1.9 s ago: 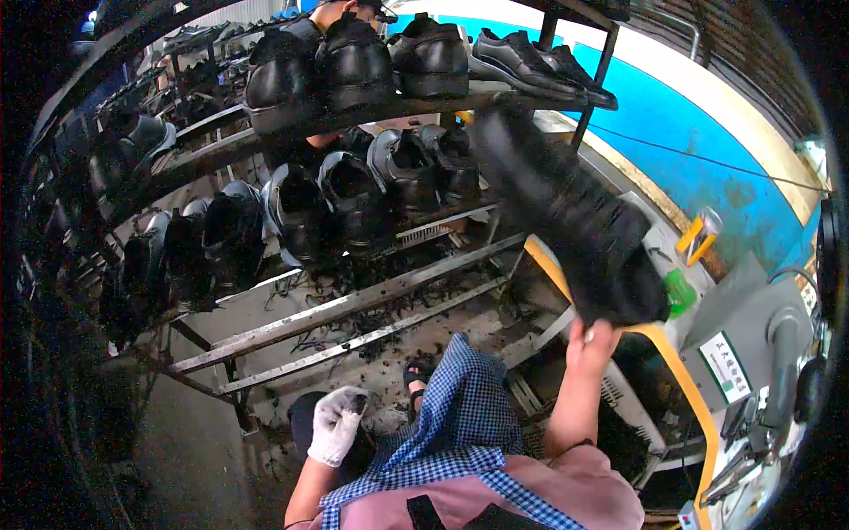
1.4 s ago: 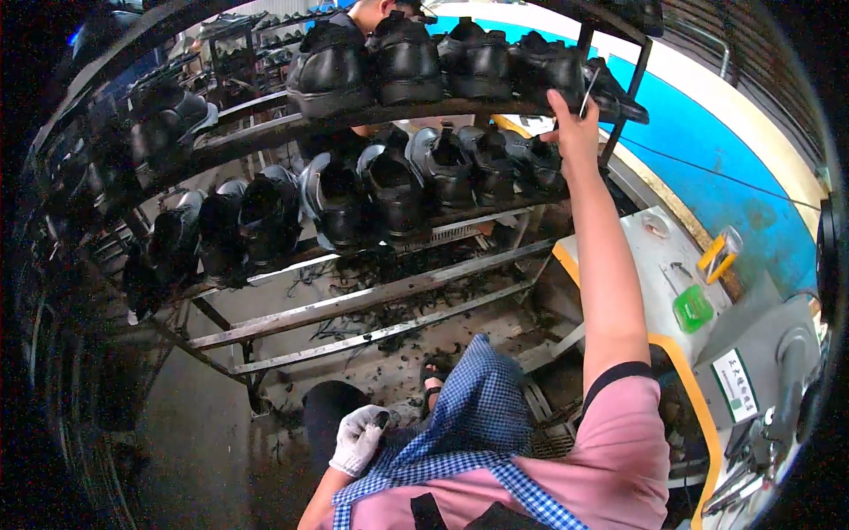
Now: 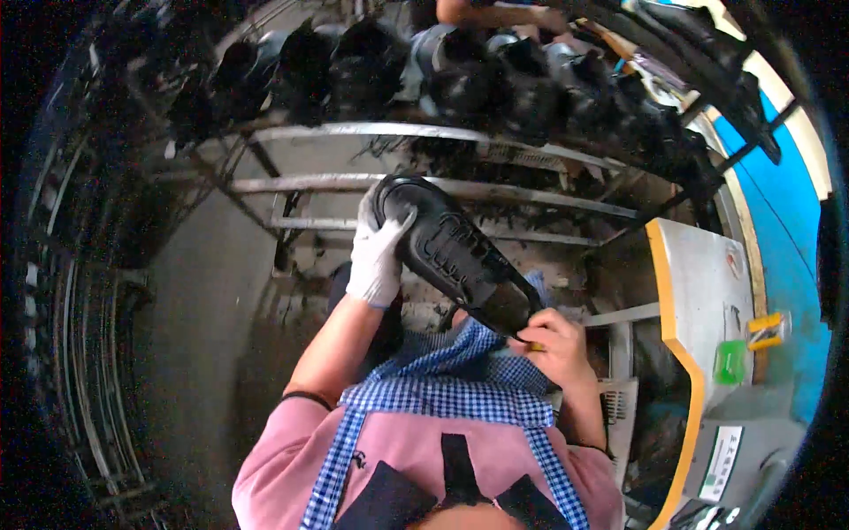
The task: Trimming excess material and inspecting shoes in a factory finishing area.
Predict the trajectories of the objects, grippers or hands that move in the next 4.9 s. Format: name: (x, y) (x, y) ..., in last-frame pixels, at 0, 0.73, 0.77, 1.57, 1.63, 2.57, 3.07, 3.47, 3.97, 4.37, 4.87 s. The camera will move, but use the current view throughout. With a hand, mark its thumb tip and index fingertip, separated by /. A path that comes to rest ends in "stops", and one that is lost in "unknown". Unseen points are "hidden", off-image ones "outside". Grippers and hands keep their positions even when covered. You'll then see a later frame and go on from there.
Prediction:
black leather lace-up shoe: (454, 256) (441, 319) (442, 319) (443, 325) (443, 325) (441, 323) (432, 309) (412, 278) (463, 269) (472, 264) (558, 239)
small yellow-handled trimming knife: (531, 346) (471, 282) (471, 283) (474, 283) (478, 280) (496, 282) (509, 272) (512, 326) (538, 306) (602, 243) (672, 155)
left hand: (415, 221)/(389, 182) (444, 304)/(442, 249) (446, 305)/(443, 250) (452, 309)/(452, 260) (453, 308)/(452, 260) (449, 306)/(446, 256) (428, 289)/(424, 240) (315, 218)/(352, 203) (385, 254)/(406, 247) (383, 261)/(401, 261) (384, 247)/(409, 240)
right hand: (513, 347)/(526, 338) (505, 297)/(484, 280) (505, 298)/(483, 282) (511, 299)/(488, 282) (516, 299)/(493, 282) (529, 298)/(509, 281) (518, 294)/(508, 275) (493, 355)/(514, 290) (497, 324)/(534, 250) (527, 299)/(549, 244) (633, 326)/(655, 279)

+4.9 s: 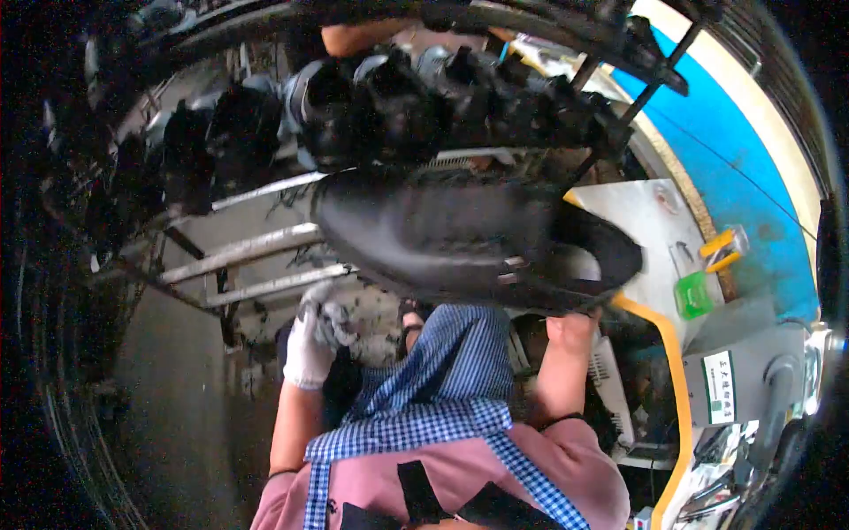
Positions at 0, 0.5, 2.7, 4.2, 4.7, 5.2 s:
black leather lace-up shoe: (471, 241) outside hidden hidden hidden hidden
black leather lace-up shoe: hidden outside (347, 313) (359, 346) (399, 312) (401, 313)
small yellow-handled trimming knife: (557, 124) (590, 34) hidden hidden (468, 295) (511, 273)
left hand: (305, 301)/(328, 287) (337, 320)/(346, 306) (314, 291)/(286, 264) (257, 303)/(282, 282) (311, 332)/(332, 325) (334, 338)/(316, 305)
right hand: (569, 303)/(580, 249) (563, 37)/(622, 39) (453, 348)/(462, 345) (435, 390)/(437, 336) (430, 337)/(450, 277) (481, 320)/(491, 280)

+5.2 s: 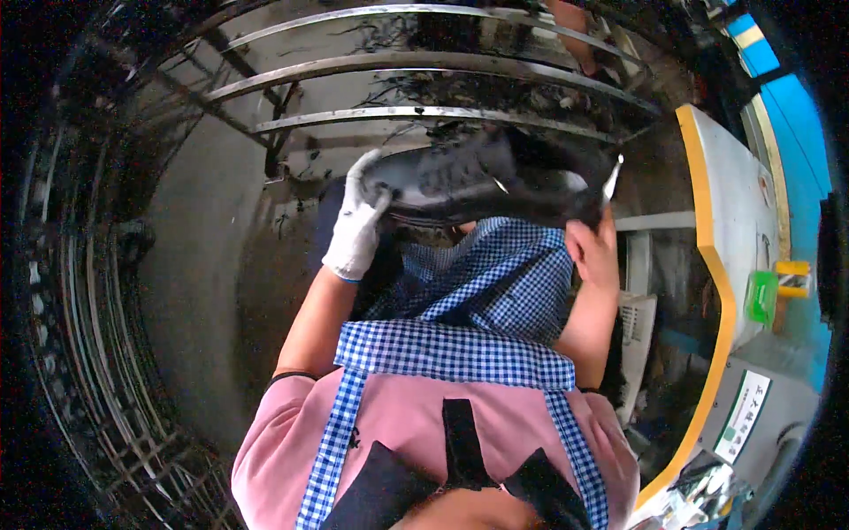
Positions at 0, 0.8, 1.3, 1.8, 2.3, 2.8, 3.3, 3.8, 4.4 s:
black leather lace-up shoe: (484, 182) (512, 221) (495, 195) (551, 109) hidden hidden hidden hidden hidden
black leather lace-up shoe: hidden hidden hidden hidden hidden hidden hidden (435, 201) (448, 274)
small yellow-handled trimming knife: (612, 183) hidden hidden hidden hidden hidden outside (488, 301) (504, 233)
left hand: (389, 198)/(376, 155) (418, 217)/(405, 142) (404, 166)/(413, 144) (451, 219)/(472, 168) (436, 173)/(444, 152) (427, 173)/(433, 158) (420, 180)/(431, 158) (401, 164)/(392, 144) (437, 264)/(431, 199)
right hand: (566, 224)/(585, 183) (605, 247)/(613, 213) (539, 254)/(580, 192) (501, 224)/(524, 181) unknown

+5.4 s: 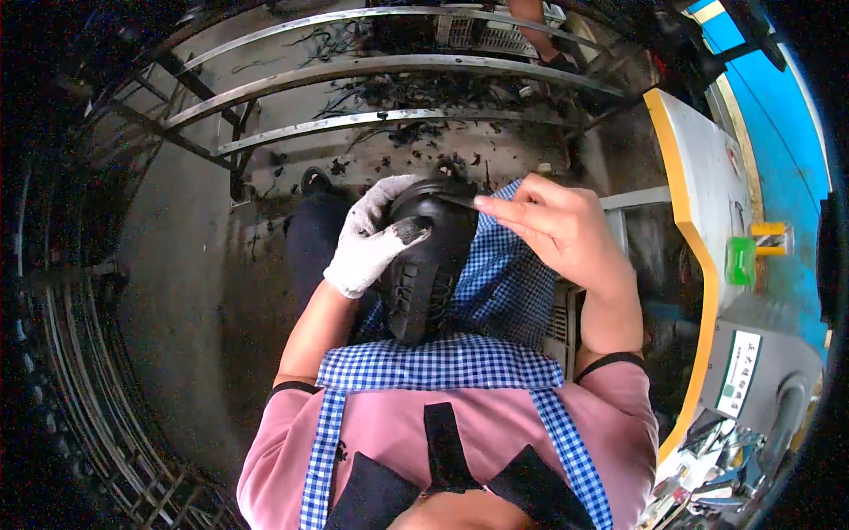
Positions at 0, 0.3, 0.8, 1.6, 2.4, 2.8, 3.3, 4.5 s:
black leather lace-up shoe: (428, 258) (427, 265) (424, 264) (423, 264) (393, 220) (447, 183) (471, 190) (390, 170)
small yellow-handled trimming knife: (467, 201) (468, 209) (476, 204) (484, 205) (491, 282) (561, 176) (568, 155) (458, 179)
left hand: (426, 226)/(420, 182) (428, 236)/(422, 191) (424, 234)/(416, 191) (419, 233)/(414, 190) (295, 167)/(328, 144) (344, 200)/(362, 189) (377, 214)/(370, 188) (428, 210)/(424, 181)
right hand: (514, 218)/(491, 196) (505, 230)/(484, 212) (520, 226)/(495, 209) (526, 225)/(507, 206) (456, 299)/(478, 214) (509, 228)/(533, 157) (511, 211)/(539, 156) (475, 229)/(470, 194)

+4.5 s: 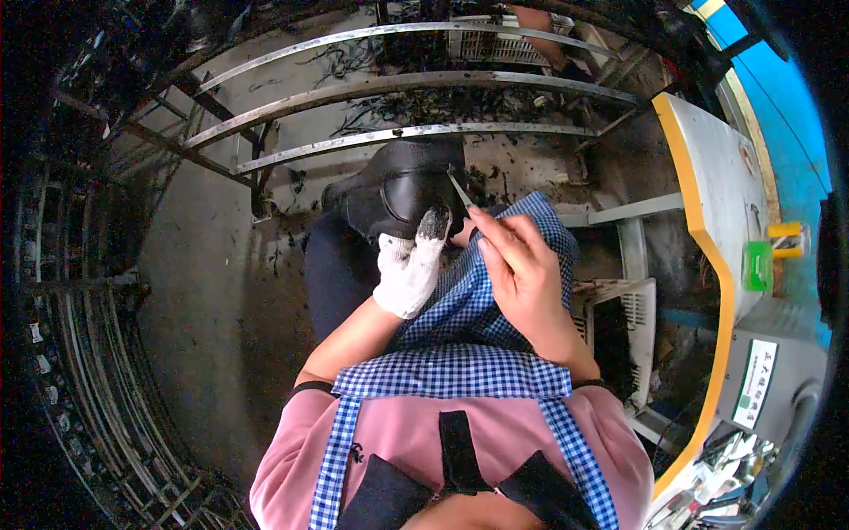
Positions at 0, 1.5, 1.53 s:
black leather lace-up shoe: (402, 189) (432, 201) (433, 201)
small yellow-handled trimming knife: (464, 197) (536, 184) (537, 183)
left hand: (437, 229)/(433, 201) (448, 232)/(454, 216) (451, 232)/(457, 216)
right hand: (483, 246)/(476, 212) (496, 207)/(501, 174) (499, 210)/(504, 177)

